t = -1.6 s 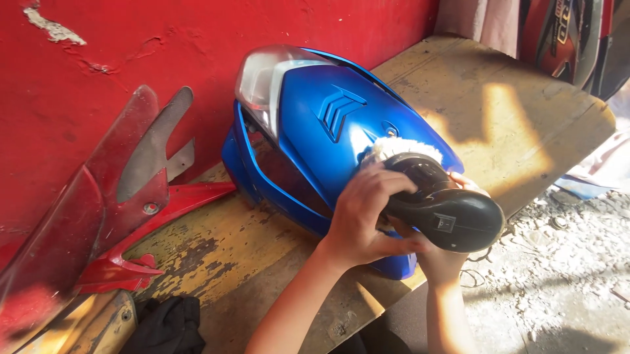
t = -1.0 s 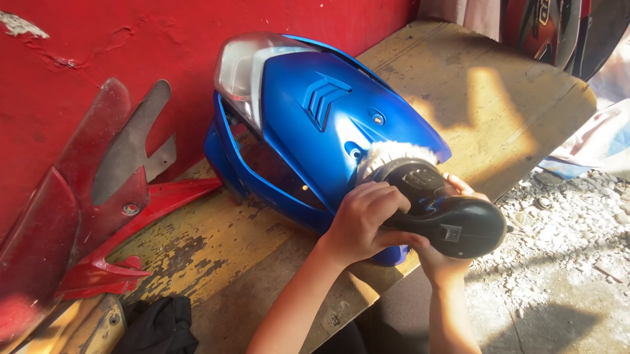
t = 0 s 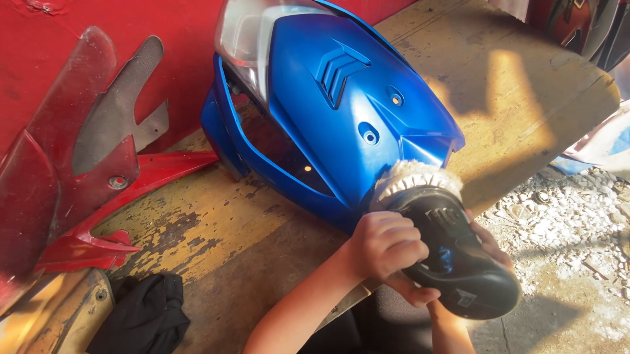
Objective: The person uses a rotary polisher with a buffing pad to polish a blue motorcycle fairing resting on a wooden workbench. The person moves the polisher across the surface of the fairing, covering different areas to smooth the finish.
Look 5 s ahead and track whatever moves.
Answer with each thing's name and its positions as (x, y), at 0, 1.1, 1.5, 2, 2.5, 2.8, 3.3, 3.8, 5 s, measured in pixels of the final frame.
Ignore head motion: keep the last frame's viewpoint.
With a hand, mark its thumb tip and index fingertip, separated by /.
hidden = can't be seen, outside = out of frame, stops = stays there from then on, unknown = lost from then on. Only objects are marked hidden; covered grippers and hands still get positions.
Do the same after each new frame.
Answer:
black rotary polisher with wool pad: (440, 241) (418, 233) (414, 225) (398, 210) (393, 193) (378, 184) (352, 163) (369, 154) (315, 100)
left hand: (446, 291)/(417, 252) (422, 280)/(393, 249) (412, 267)/(383, 239) (387, 248)/(363, 220) (386, 244)/(359, 209) (361, 235)/(340, 197) (320, 168)/(306, 169) (327, 147)/(314, 153) (261, 66)/(266, 86)
right hand: (451, 248)/(484, 241) (458, 230)/(454, 210) (436, 229)/(454, 209) (376, 219)/(435, 200) (377, 202)/(441, 184) (364, 207)/(425, 176) (328, 180)/(381, 140) (331, 176)/(393, 132) (291, 129)/(346, 71)

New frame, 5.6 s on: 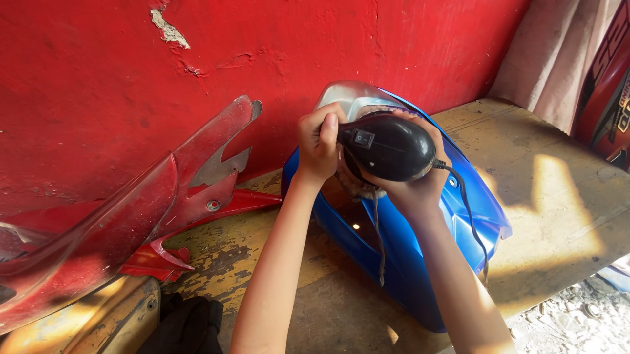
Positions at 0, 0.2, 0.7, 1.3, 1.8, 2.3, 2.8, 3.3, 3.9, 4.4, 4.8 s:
black rotary polisher with wool pad: (382, 148) (398, 156) (374, 147) (400, 192) (425, 231) (423, 267) (425, 286) (420, 295) (434, 311) (454, 320) (456, 320)
left hand: (337, 116)/(340, 131) (353, 125)/(351, 137) (321, 113)/(330, 128) (358, 178)/(356, 182) (386, 223)/(379, 220) (385, 267)/(375, 259) (400, 300)/(386, 285) (390, 309)/(376, 297) (403, 343)/(393, 322) outside/(414, 336) (385, 209)/(374, 196)
right hand: (364, 168)/(412, 124) (373, 178)/(423, 132) (358, 166)/(397, 118) (379, 213)/(415, 170) (401, 249)/(442, 216) (416, 276)/(444, 258) (429, 290)/(456, 286) (429, 310)/(443, 296) (450, 330)/(460, 321) (460, 352)/(483, 341) outside/(501, 340)

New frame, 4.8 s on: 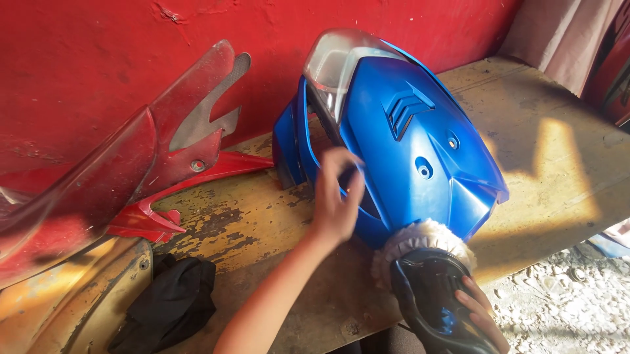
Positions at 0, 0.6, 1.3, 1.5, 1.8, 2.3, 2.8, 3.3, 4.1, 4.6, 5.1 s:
black rotary polisher with wool pad: (433, 290) (431, 291) (514, 262) (519, 268) (485, 268) (473, 270) (463, 257) (444, 250) (430, 249) (393, 239) (356, 240)
blue motorcycle fairing with headlight: (386, 144) (384, 144) (379, 154) (378, 156) (375, 146) stops
left hand: (366, 178)/(357, 164) (367, 168)/(353, 156) (425, 208)/(394, 183) (432, 233)/(403, 186) (508, 291)/(514, 252) (461, 281)/(452, 279) (459, 268)/(450, 265) (432, 255)/(421, 256) (413, 240)/(409, 241) (352, 232)/(352, 236) (313, 224)/(310, 238)
right hand: (461, 346)/(475, 311) (456, 334)/(464, 313) (498, 263)/(553, 256) (510, 270)/(558, 263) (499, 288)/(530, 277) (468, 272)/(512, 283) (450, 265)/(501, 269) (433, 254)/(485, 257) (409, 261)/(471, 249) (375, 243)/(426, 230) (366, 244)/(398, 230)

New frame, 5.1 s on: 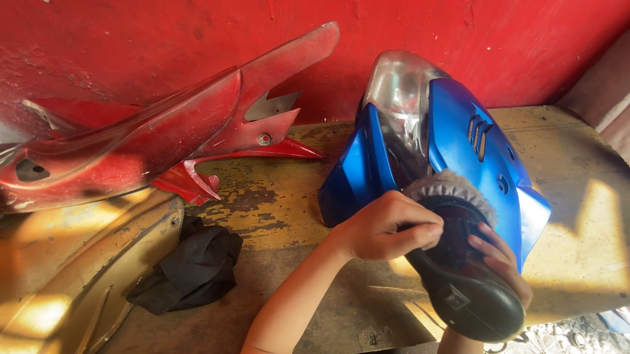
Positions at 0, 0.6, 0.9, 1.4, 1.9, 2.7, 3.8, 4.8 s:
black rotary polisher with wool pad: (461, 256) (446, 251) (410, 224) (390, 206) (354, 168) (340, 125) (327, 131) (310, 194)
left hand: (435, 230)/(417, 243) (405, 227)/(395, 243) (362, 201)/(360, 221) (328, 178)/(338, 202) (284, 149)/(313, 173) (268, 125)/(304, 123) (251, 127)/(288, 131) (248, 203)/(262, 211)
right hand: (457, 262)/(495, 256) (453, 257)/(470, 257) (420, 236)/(437, 232) (400, 213)/(422, 209) (369, 169)/(382, 156) (322, 157)/(342, 91) (306, 156)/(322, 96) (309, 214)/(311, 196)

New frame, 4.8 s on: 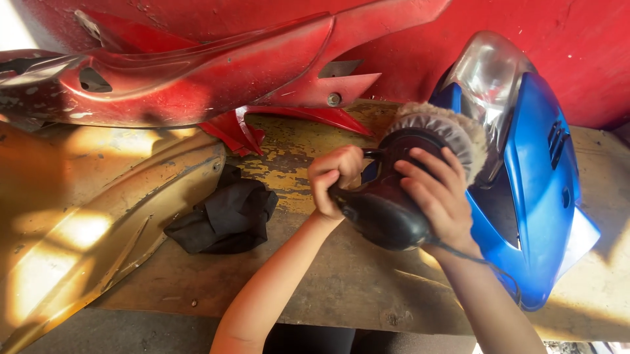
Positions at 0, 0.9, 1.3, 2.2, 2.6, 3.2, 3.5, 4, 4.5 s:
black rotary polisher with wool pad: (406, 179) (399, 206) (391, 217) (383, 219) (373, 213) (377, 222) (393, 212) (421, 194) (458, 185)
left hand: (339, 174)/(343, 186) (331, 208)/(334, 213) (326, 217)/(326, 223) (306, 216)/(306, 218) (299, 209)/(302, 212) (299, 210)/(305, 213) (318, 212)/(325, 215) (344, 192)/(345, 197) (385, 163)/(378, 176)
right hand: (398, 199)/(411, 181) (391, 226)/(395, 214) (387, 240)/(389, 224) (388, 240)/(394, 227) (377, 233)/(382, 222) (385, 242)/(388, 226) (397, 235)/(401, 221) (425, 222)/(430, 203) (450, 214)/(476, 185)

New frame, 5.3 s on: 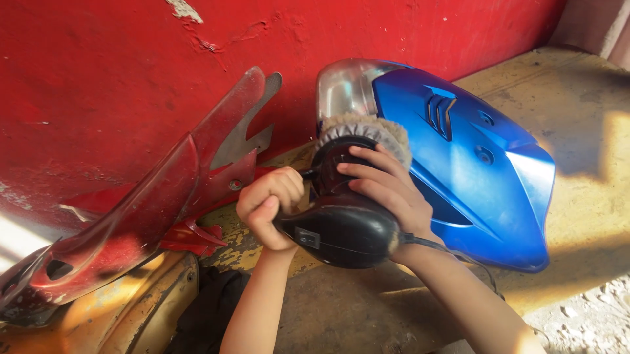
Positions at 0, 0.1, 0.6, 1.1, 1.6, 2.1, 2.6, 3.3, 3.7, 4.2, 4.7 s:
black rotary polisher with wool pad: (346, 192) (340, 195) (370, 222) (399, 225) (454, 231) (478, 238) (497, 254) (551, 265) (557, 272) (558, 268) (589, 264)
left hand: (276, 203)/(283, 211) (272, 210)/(279, 215) (305, 234)/(306, 242) (340, 226)/(337, 233) (406, 218)/(396, 227) (440, 227)/(424, 232) (462, 245)/(446, 248) (548, 262)/(531, 261) (564, 275)/(545, 275) (535, 249)/(526, 224) (451, 196)/(432, 174)
right hand: (339, 209)/(350, 183) (339, 216)/(348, 191) (370, 241)/(381, 217) (396, 236)/(415, 216) (446, 240)/(478, 219) (492, 246)/(503, 231) (505, 262)/(517, 253) (507, 273)/(579, 269) (531, 274)/(588, 279) (548, 280)/(611, 271) (582, 277)/outside

